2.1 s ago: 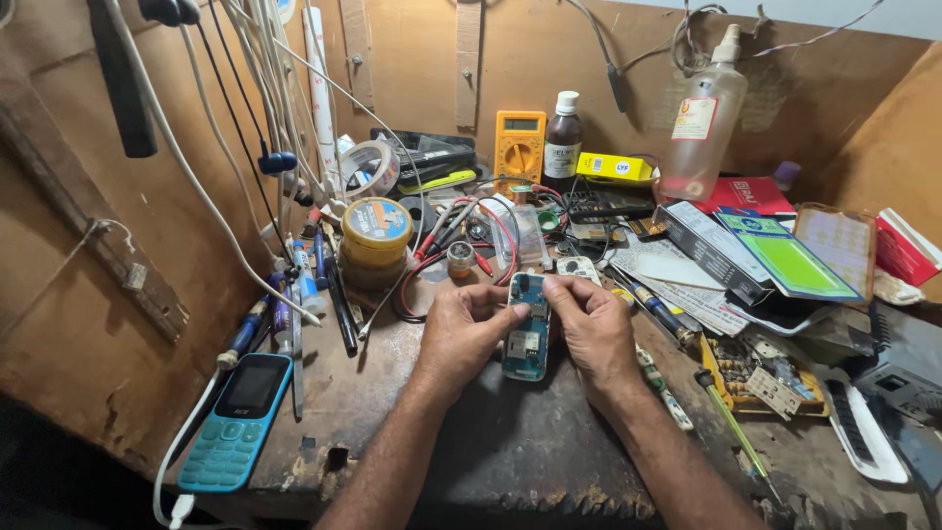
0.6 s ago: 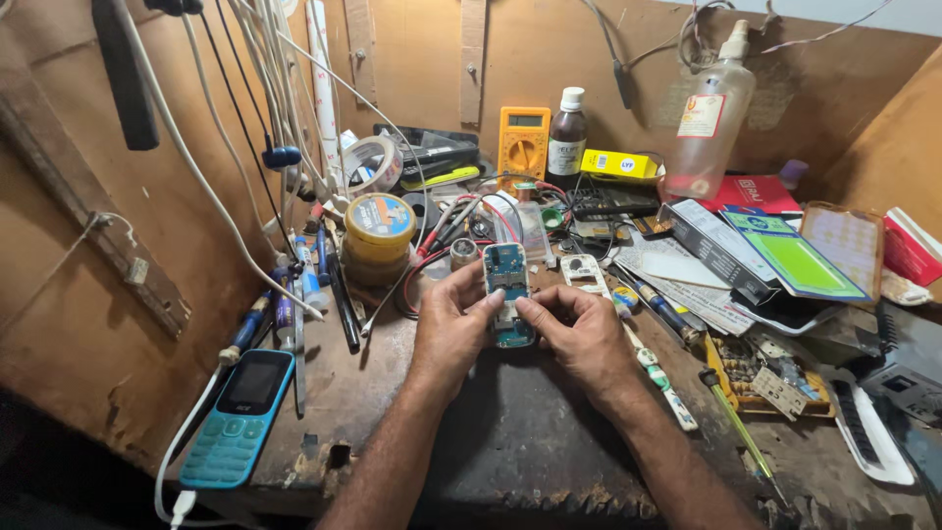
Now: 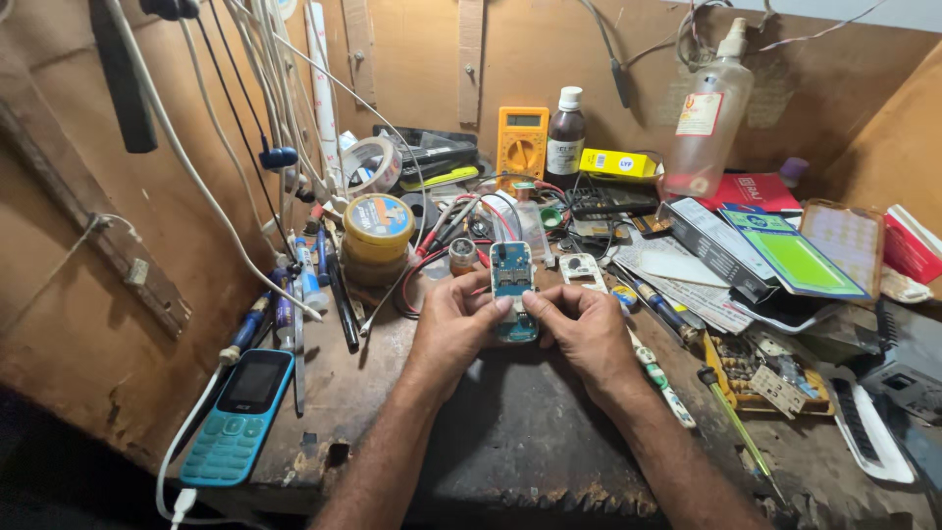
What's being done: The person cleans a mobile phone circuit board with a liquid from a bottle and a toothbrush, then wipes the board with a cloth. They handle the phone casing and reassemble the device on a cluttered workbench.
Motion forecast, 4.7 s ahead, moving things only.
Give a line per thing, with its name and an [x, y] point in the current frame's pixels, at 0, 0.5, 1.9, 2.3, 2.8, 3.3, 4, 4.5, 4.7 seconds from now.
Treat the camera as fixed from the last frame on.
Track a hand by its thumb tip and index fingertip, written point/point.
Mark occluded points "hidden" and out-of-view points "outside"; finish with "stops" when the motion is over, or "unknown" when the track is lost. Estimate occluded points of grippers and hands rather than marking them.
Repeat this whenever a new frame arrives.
phone body with blue circuit board: [512, 291] [514, 288] [508, 288] [505, 293] [503, 291] [506, 291] [504, 298] [493, 290] [485, 289]
white phone back housing: [583, 275] [583, 275] [583, 275] [583, 275] [583, 275] [597, 275] [622, 237] [603, 273] [594, 277]
left hand: [512, 299]/[517, 274] [508, 305]/[514, 267] [507, 291]/[511, 272] [504, 299]/[500, 273] [499, 298]/[497, 273] [503, 297]/[497, 274] [504, 294]/[498, 277] [518, 314]/[492, 271] [517, 290]/[492, 269]
right hand: [528, 298]/[526, 311] [532, 296]/[528, 310] [534, 291]/[524, 308] [593, 266]/[596, 269] [563, 305]/[603, 274] [574, 294]/[624, 252] [601, 266]/[656, 235] [575, 290]/[623, 251] [567, 294]/[610, 255]

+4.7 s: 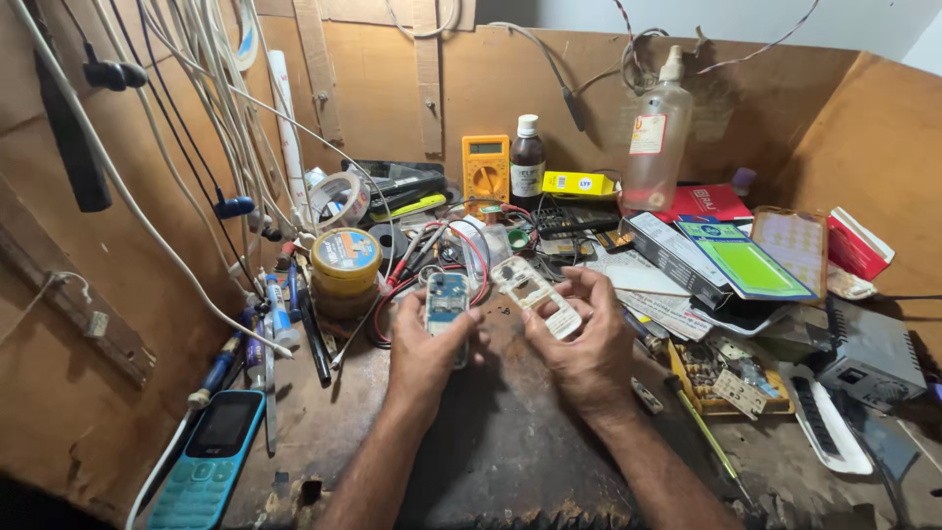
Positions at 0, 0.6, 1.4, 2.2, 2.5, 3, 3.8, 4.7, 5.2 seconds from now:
phone body with blue circuit board: [447, 312] [456, 293] [460, 306] [491, 308] [491, 311] [490, 311] [503, 305] [513, 311] [505, 300]
white phone back housing: [536, 297] [521, 307] [521, 314] [504, 274] [490, 305] [489, 307] [498, 307] [508, 315] [501, 299]
left hand: [478, 311]/[454, 292] [484, 292]/[462, 276] [458, 278]/[466, 284] [466, 286]/[490, 274] [468, 289]/[483, 268] [458, 275]/[492, 275] [473, 272]/[475, 254] [493, 309]/[493, 293] [477, 292]/[464, 271]
right hand: [526, 312]/[565, 271] [513, 311]/[522, 286] [522, 317]/[518, 311] [517, 305]/[521, 275] [483, 328]/[504, 286] [480, 336]/[503, 290] [521, 324]/[527, 304] [531, 313]/[535, 298] [536, 315]/[533, 305]

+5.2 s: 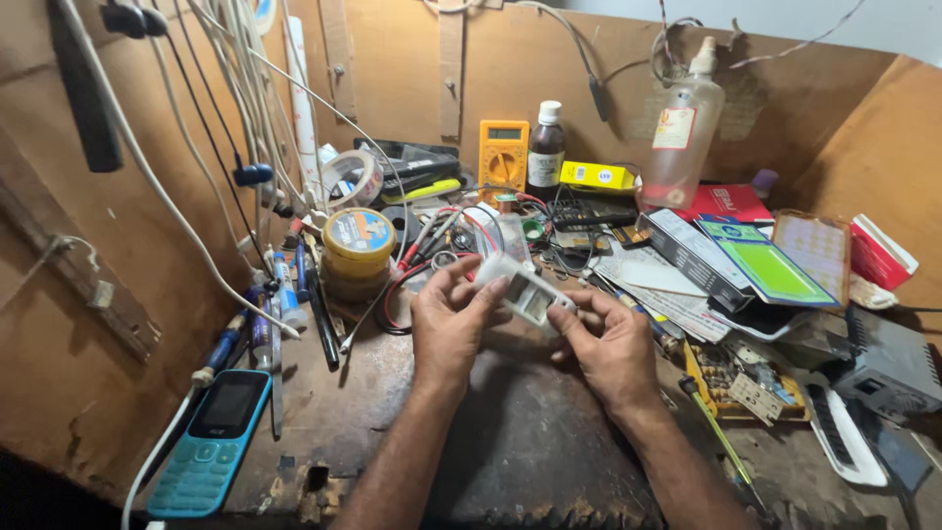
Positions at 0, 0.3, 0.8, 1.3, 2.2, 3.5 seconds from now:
phone body with blue circuit board: [524, 294] [518, 301] [550, 304] [532, 313] [533, 303] [541, 293]
white phone back housing: [524, 293] [518, 299] [550, 307] [532, 314] [533, 306] [541, 291]
left hand: [497, 285]/[484, 263] [502, 284]/[499, 263] [526, 315]/[525, 287] [501, 330]/[531, 298] [495, 318]/[515, 279] [533, 316]/[534, 298]
right hand: [556, 311]/[551, 301] [562, 298]/[546, 314] [574, 294]/[570, 286] [549, 311]/[551, 296] [552, 318]/[562, 274] [548, 313]/[567, 255]

